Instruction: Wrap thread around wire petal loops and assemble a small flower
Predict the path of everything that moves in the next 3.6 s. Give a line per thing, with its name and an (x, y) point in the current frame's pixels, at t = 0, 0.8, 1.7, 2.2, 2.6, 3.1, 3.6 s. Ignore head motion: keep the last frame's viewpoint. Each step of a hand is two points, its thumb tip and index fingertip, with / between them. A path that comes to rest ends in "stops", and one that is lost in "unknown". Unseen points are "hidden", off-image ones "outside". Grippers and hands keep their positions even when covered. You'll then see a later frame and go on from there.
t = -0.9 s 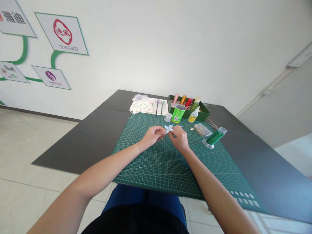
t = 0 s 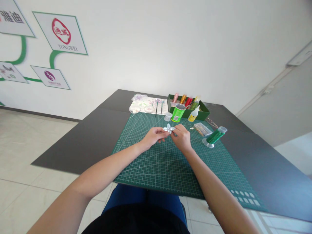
light blue thread flower: (169, 129) (169, 127) (164, 132) (167, 128) (167, 127) (158, 123) (159, 124)
left hand: (172, 134)/(167, 136) (170, 133)/(167, 133) (165, 127)/(161, 132) (168, 133)/(167, 129) (168, 134)/(165, 130) (162, 126)/(162, 129) (162, 126)/(164, 129)
right hand: (171, 129)/(171, 137) (170, 129)/(170, 135) (166, 132)/(167, 139) (166, 130)/(167, 136) (164, 130)/(165, 133) (186, 113)/(185, 112) (185, 104)/(184, 107)

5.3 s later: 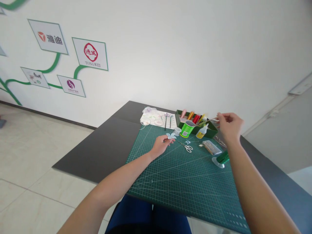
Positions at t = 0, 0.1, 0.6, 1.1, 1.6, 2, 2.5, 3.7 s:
thin gold metal stick: hidden (203, 124) (179, 148) (175, 145) (176, 146) (175, 146) (173, 147) (173, 149)
left hand: (172, 139)/(174, 142) (171, 139)/(174, 141) (176, 140)/(177, 141) (179, 139)/(180, 141) (179, 138)/(180, 141) (181, 140)/(179, 142) (180, 139)/(178, 143) (179, 138)/(176, 143)

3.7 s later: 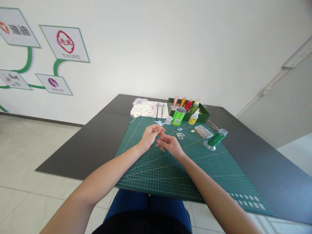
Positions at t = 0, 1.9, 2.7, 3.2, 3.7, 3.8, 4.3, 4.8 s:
light blue thread flower: (160, 124) (148, 123) (149, 122) (149, 123) (150, 123) (150, 123) (150, 122) (150, 120)
thin gold metal stick: (160, 138) (147, 140) (150, 140) (150, 140) (150, 140) (150, 140) (150, 140) (149, 137)
left hand: (164, 126)/(163, 132) (152, 123)/(152, 127) (153, 122)/(154, 128) unknown
right hand: (156, 141)/(158, 142) (152, 115)/(152, 114) (149, 114)/(151, 114) (151, 111)/(151, 111) (152, 114)/(153, 112) (152, 114)/(153, 113) (151, 110)/(152, 112) (154, 109)/(158, 110)

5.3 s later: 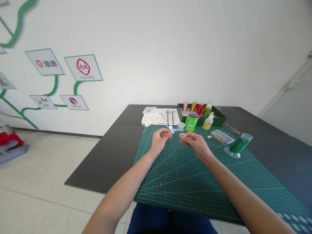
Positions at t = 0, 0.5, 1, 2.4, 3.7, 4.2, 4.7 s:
light blue thread flower: (171, 129) (178, 135) (175, 132) stops
left hand: (173, 132)/(171, 134) (179, 138)/(177, 138) (176, 134)/(173, 136) (178, 135)/(173, 137) (180, 138)/(177, 137) stops

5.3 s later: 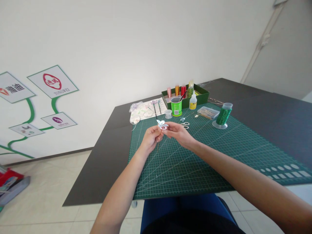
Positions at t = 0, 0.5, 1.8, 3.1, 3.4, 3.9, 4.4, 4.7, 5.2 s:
left hand: (164, 129)/(164, 132) (166, 129)/(164, 133) (167, 133)/(163, 133) (162, 127)/(158, 127) (163, 127)/(159, 128) (163, 128)/(159, 127) (165, 127)/(163, 127) (164, 127)/(162, 126) (167, 128)/(163, 129)
right hand: (163, 131)/(161, 128) (165, 130)/(166, 130) (164, 135)/(167, 132) (166, 126)/(165, 124) (167, 128)/(165, 129) (166, 129)/(162, 130) (166, 132)/(161, 133) stops

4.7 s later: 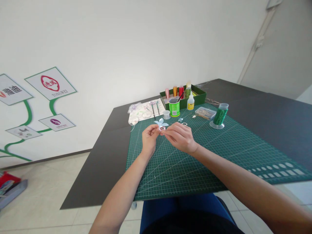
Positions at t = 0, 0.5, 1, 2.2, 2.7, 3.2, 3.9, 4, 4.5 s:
light blue thread flower: (161, 124) (161, 125) (158, 125) (156, 123) (155, 123) (159, 127) (157, 125) (153, 123) (153, 124)
pink and white thread petal: (162, 129) (162, 130) (159, 129) (158, 128) (156, 128) (159, 131) (157, 129) (153, 127) (153, 128)
green thread spool: (220, 116) (220, 116) (220, 116) (218, 118) (196, 112) (174, 110) (167, 118) (169, 118) (187, 122)
left hand: (162, 128)/(160, 127) (165, 129)/(161, 130) (161, 127)/(157, 130) (158, 126)/(157, 127) (156, 125)/(156, 126) (161, 129)/(160, 129) (159, 128)/(160, 127) (155, 127)/(156, 126) (154, 127)/(155, 128)
right hand: (165, 133)/(160, 134) (164, 134)/(160, 135) (163, 134)/(158, 133) (215, 108)/(221, 114) (201, 94)/(201, 102) (188, 107)/(186, 112) (178, 115)/(176, 123) (181, 112)/(178, 119) (190, 107)/(186, 114)

